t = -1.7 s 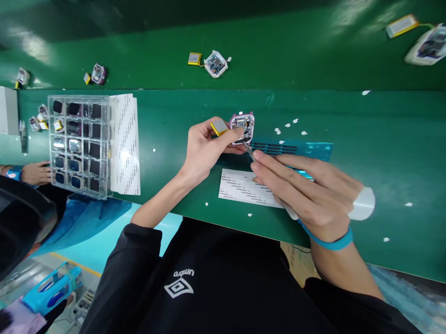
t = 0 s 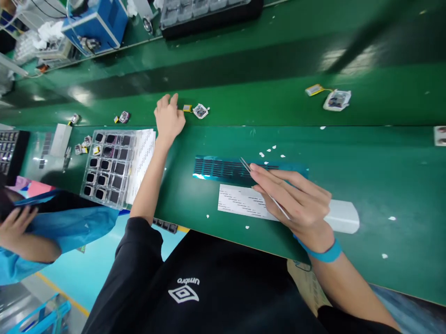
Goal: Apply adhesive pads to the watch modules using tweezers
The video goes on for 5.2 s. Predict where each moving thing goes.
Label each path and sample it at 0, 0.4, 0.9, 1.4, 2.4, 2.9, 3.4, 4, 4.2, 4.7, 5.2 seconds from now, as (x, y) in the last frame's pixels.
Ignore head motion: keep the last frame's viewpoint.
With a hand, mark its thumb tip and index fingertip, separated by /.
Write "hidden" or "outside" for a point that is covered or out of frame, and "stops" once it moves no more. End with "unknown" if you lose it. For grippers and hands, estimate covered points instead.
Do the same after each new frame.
metal tweezers: (266, 190) (289, 191) (284, 186) (277, 192) (293, 186) (291, 192) (288, 187) (270, 199) (264, 199) (291, 189) (331, 174)
white watch module with battery: (201, 111) (211, 122) (246, 165) (243, 162) (243, 171) (240, 172) (241, 171) (241, 171) (241, 170) (244, 173) (247, 175)
left hand: (184, 113)/(182, 99) (217, 125)/(210, 120) (256, 168)/(258, 164) (251, 169)/(259, 162) (258, 182)/(262, 176) (253, 181)/(259, 177) (251, 180)/(256, 175) (253, 181)/(248, 171) (255, 178)/(247, 173) (259, 181)/(250, 178) (265, 182)/(253, 175)
right hand: (253, 182)/(249, 172) (285, 188)/(271, 175) (258, 173)/(259, 173) (256, 173)/(256, 162) (265, 173)/(259, 170) (266, 174)/(259, 169) (271, 170)/(259, 158) (262, 177)/(253, 172) (261, 179)/(248, 167) (256, 174)/(255, 171) (299, 160)/(280, 183)

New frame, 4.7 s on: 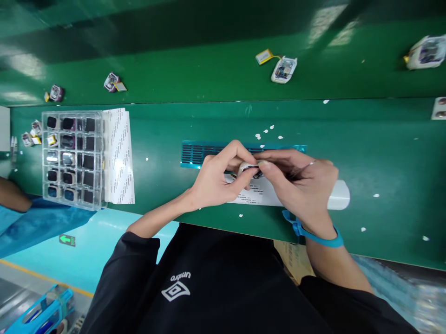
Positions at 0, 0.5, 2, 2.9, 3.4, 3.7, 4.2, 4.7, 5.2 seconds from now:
metal tweezers: (295, 179) (353, 161) (335, 199) (322, 190) (320, 189) (320, 193) (342, 188) (334, 184) (399, 182)
white watch module with battery: (249, 171) (255, 174) (258, 191) (268, 186) (267, 186) (268, 185) (273, 183) (286, 185) (315, 178)
left hand: (259, 171)/(248, 167) (266, 172)/(251, 163) (259, 190)/(266, 193) (260, 194)/(277, 178) (259, 194)/(276, 179) (259, 191)/(277, 179) (266, 180)/(276, 175) (277, 180)/(271, 182) (276, 166)/(289, 166)
right hand: (255, 162)/(254, 159) (313, 144)/(283, 172) (332, 193)/(312, 193) (308, 181)/(290, 182) (308, 181)/(289, 181) (307, 183)/(286, 182) (318, 182)/(307, 175) (318, 183)/(303, 180) (349, 159)/(371, 157)

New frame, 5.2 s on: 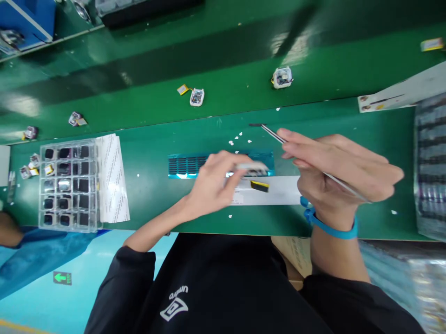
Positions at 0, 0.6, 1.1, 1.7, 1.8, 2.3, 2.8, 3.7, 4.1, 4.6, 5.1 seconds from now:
metal tweezers: (314, 163) (244, 177) (236, 182) (243, 181) (244, 181) (250, 177) (263, 173) (255, 187) (252, 192) (247, 189) (241, 188)
white watch module with battery: (252, 168) (198, 141) (196, 146) (198, 148) (199, 147) (202, 146) (151, 104) (134, 107) stops
white watch module with battery: (197, 97) (197, 97) (197, 97) (197, 97) (197, 97) (197, 97) (197, 97) (214, 150) (224, 166) stops
left hand: (242, 165)/(254, 165) (201, 141)/(198, 145) (203, 146)/(192, 155) (212, 145)/(197, 157) (211, 146)/(198, 156) (212, 145)/(204, 149) (158, 107)/(152, 104) (223, 139)/(212, 138) (230, 158)/(217, 157) (227, 162)/(218, 161) (225, 162)/(218, 162)
right hand: (288, 153)/(285, 148) (235, 174)/(218, 167) (231, 177)/(211, 170) (238, 178)/(216, 169) (236, 177)/(216, 166) (238, 172)/(225, 159) (244, 166)/(246, 153) (248, 163)/(233, 155) (231, 170)/(231, 163) (230, 167)/(226, 162) (236, 165)/(222, 164)

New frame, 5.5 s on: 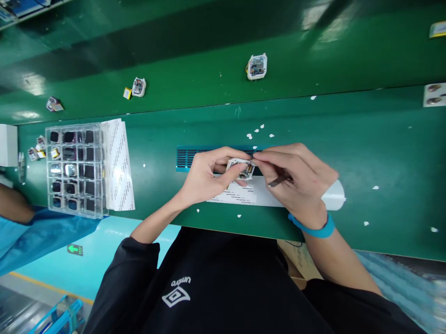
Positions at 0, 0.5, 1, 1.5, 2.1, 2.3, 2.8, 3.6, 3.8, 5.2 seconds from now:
metal tweezers: (280, 180) (296, 178) (303, 161) (272, 182) (257, 188) (263, 190) (278, 196) (300, 203) (307, 204) hidden
white watch module with battery: (241, 169) (242, 172) (239, 165) (237, 164) (237, 166) (242, 168) (247, 193) (242, 198) (242, 199) (259, 195)
left hand: (250, 165)/(251, 161) (255, 170)/(254, 167) (245, 163)/(247, 157) (240, 163)/(237, 158) (242, 163)/(232, 165) (244, 165)/(235, 166) (257, 194)/(256, 186) (240, 200)/(249, 197) (240, 199)/(250, 196) (255, 204)/(270, 189)
right hand: (255, 161)/(251, 158) (256, 163)/(249, 162) (267, 150)/(264, 134) (272, 162)/(249, 157) (260, 167)/(238, 155) (252, 162)/(242, 159) (284, 164)/(272, 188) (287, 196)/(276, 198) (291, 196)/(278, 198) unknown

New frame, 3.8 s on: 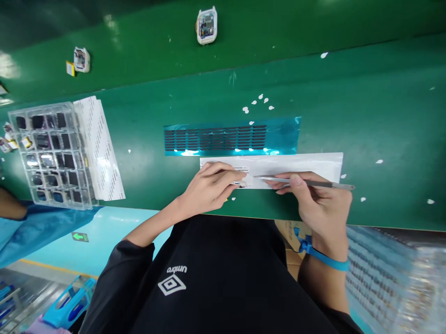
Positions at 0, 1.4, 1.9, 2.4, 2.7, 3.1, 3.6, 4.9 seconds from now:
metal tweezers: (304, 182) hidden hidden hidden (360, 180) (312, 132) (351, 123) (241, 160)
white watch module with battery: (236, 181) (247, 176) (246, 175) (241, 174) (242, 178) (248, 145) (244, 163) (187, 114)
left hand: (234, 182)/(244, 178) (249, 186)/(266, 169) (247, 186)/(266, 169) (245, 178)/(257, 168) (244, 175)/(257, 168) (241, 146)/(254, 146) (244, 142)/(255, 147) (208, 117)/(197, 128)

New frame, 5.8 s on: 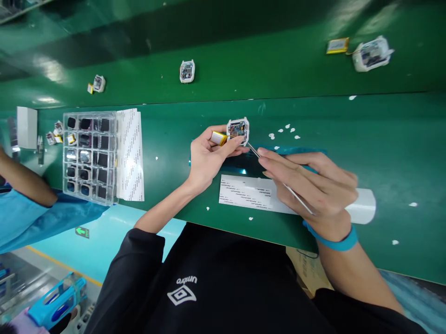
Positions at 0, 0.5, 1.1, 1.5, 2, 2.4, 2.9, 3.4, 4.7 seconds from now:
metal tweezers: (281, 179) (292, 184) (323, 176) (311, 186) (306, 183) (302, 181) hidden hidden hidden
white watch module with battery: (238, 132) (161, 77) (155, 76) stops
white watch module with battery: (187, 71) (187, 71) (237, 115) (270, 154) (264, 155) (259, 157) (261, 164) (256, 168) (257, 168)
left hand: (244, 138)/(234, 132) (173, 78)/(162, 74) (240, 107)/(229, 106) (277, 152)/(271, 143) (267, 154)/(265, 148) (260, 156)/(266, 149) (272, 165)/(275, 159) (270, 166)/(270, 167) (263, 166)/(269, 168)
right hand: (264, 166)/(263, 158) (271, 168)/(281, 167) (303, 162)/(280, 155) (276, 157)/(282, 146) (276, 164)/(266, 150) (274, 166)/(268, 164) (279, 160)/(276, 160) (285, 163)/(267, 157) (287, 158)/(271, 151)

